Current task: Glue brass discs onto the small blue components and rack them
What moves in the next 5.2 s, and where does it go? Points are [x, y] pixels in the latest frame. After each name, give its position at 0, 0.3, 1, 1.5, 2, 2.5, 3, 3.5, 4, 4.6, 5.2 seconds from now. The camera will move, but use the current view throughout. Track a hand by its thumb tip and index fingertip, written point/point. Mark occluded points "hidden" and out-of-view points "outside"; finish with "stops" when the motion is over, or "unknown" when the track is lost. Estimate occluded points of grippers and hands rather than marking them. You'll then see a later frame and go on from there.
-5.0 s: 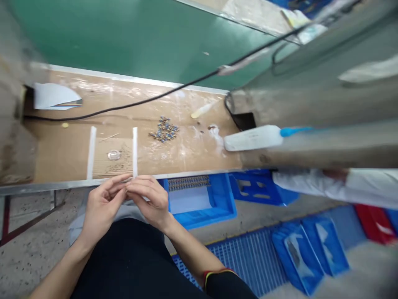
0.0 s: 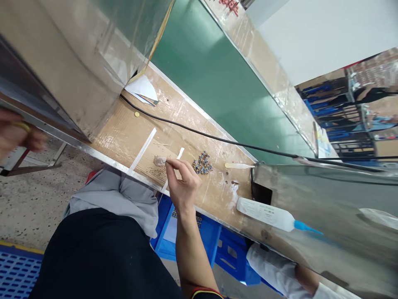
brass disc: hidden hidden [115, 177] [113, 176] [113, 177] [112, 177] [112, 177] [112, 178] [116, 179] [123, 178] [148, 181]
small blue component: [165, 162] [164, 163] [167, 163] [169, 164] [181, 164] [170, 162] [167, 165] [169, 164] [166, 164] [193, 169] [167, 184]
right hand: [170, 163]/[165, 162] [169, 164]/[165, 162] [174, 166]/[168, 163] [176, 167]/[170, 165] [186, 167]/[183, 165] [177, 166]/[173, 164] [173, 171]/[168, 168] [175, 169]/[170, 166] [173, 168]/[167, 166] [196, 174]/[194, 171] [171, 188]/[172, 186]

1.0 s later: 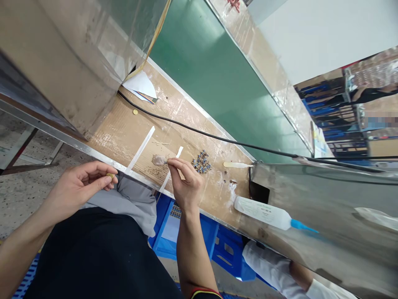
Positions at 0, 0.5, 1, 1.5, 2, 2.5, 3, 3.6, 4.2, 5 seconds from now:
brass disc: [112, 176] [110, 176] [110, 176] [109, 176] [109, 176] [109, 178] [114, 179] [120, 177] [146, 180] [149, 186]
small blue component: [165, 162] [167, 163] [179, 163] [169, 161] [166, 164] [167, 163] [164, 163] [192, 168] [165, 184] [156, 187]
left hand: [113, 177]/[114, 173] [113, 177]/[115, 173] [111, 176]/[113, 174] [110, 176]/[113, 173] [111, 175]/[113, 173] [111, 176]/[113, 175] [115, 178]/[117, 178] [124, 180]/[127, 175] [152, 185]/[150, 177] [154, 187]/[153, 183]
right hand: [172, 165]/[166, 163] [175, 166]/[169, 164] [185, 166]/[182, 164] [176, 165]/[172, 163] [172, 170]/[166, 167] [174, 168]/[168, 165] [172, 167]/[165, 165] [195, 173]/[193, 170] [169, 188]/[170, 186] [161, 190]/[160, 189]

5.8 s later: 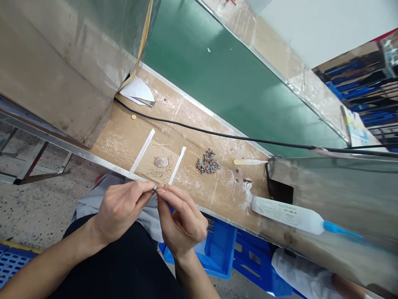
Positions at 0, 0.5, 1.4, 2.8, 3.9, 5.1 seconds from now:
brass disc: hidden hidden hidden [169, 193] [175, 195] [200, 216]
small blue component: [155, 189] [154, 188] [155, 194] [169, 202] [169, 194] [197, 220]
left hand: [152, 188]/[154, 187] [152, 188]/[156, 187] [151, 190]/[161, 188] [161, 193]/[175, 189] [175, 195]/[172, 179] [190, 225]/[187, 208]
right hand: [161, 194]/[158, 191] [159, 196]/[157, 193] [156, 203]/[157, 201] [171, 195]/[175, 194] [176, 203]/[191, 189] [202, 219]/[197, 214]

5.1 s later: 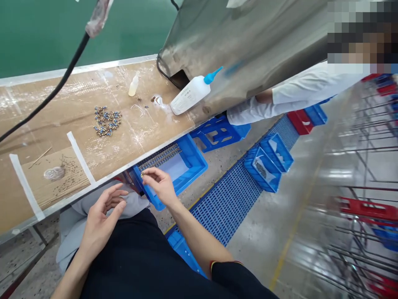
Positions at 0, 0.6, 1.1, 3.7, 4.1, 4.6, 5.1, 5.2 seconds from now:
small blue component: hidden hidden hidden [75, 171] [51, 184] [47, 189] [44, 192] [44, 192]
left hand: [124, 200]/[121, 185] [121, 201]/[119, 191] [120, 202]/[121, 193] unknown
right hand: [142, 176]/[142, 174] [148, 175]/[151, 176] [149, 173]/[152, 177] [78, 172]/[77, 169] [55, 182]/[52, 183] [52, 186]/[47, 188] [49, 188]/[44, 192] [48, 188]/[45, 191]

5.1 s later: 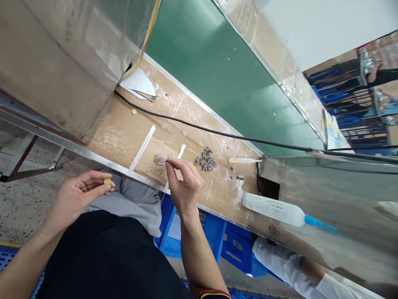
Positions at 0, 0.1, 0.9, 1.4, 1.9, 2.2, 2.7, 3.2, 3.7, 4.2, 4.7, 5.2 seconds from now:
brass disc: [108, 181] [107, 181] hidden hidden hidden hidden [111, 182] [123, 181] [143, 186] [144, 190] stops
small blue component: [165, 161] [165, 161] [168, 162] [169, 161] [167, 160] [175, 160] [174, 161] [178, 162] [158, 186] [150, 189] stops
left hand: [114, 184]/[111, 177] [113, 184]/[111, 177] [112, 184]/[113, 189] [113, 184]/[114, 187] [112, 184]/[113, 187] [112, 183]/[115, 182] [115, 185]/[115, 178] [127, 185]/[128, 177] [145, 188]/[152, 180] [147, 191]/[155, 180] [148, 193]/[158, 182] [148, 194]/[158, 184]
right hand: [170, 163]/[166, 162] [171, 163]/[165, 162] [175, 164]/[169, 162] [175, 162]/[169, 161] [173, 163]/[168, 161] [181, 162]/[176, 160] [180, 162]/[174, 160] [183, 164]/[180, 162] [164, 189]/[162, 188] [158, 191]/[154, 189] [157, 193]/[154, 192] [159, 193]/[153, 193]

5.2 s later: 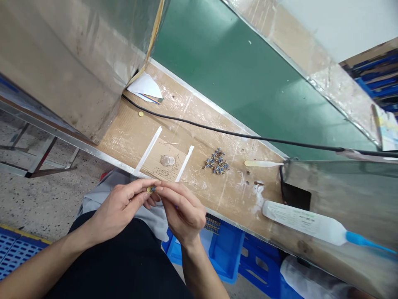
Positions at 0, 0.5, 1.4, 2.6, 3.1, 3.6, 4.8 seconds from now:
brass disc: [149, 189] [150, 195] hidden [161, 199] [166, 202] [176, 198] hidden
small blue component: [154, 189] [153, 194] [150, 201] [162, 208] [167, 211] [175, 202] hidden
left hand: [152, 192]/[163, 183] [149, 197]/[165, 186] [145, 202]/[156, 204] [156, 200]/[160, 206] [158, 202]/[163, 208] [177, 198]/[173, 203] [174, 209]/[167, 205]
right hand: [163, 193]/[156, 191] [161, 202]/[154, 198] [157, 213]/[151, 209] [172, 203]/[173, 200] [170, 202]/[170, 204] [181, 203]/[186, 199] [185, 211]/[185, 212]

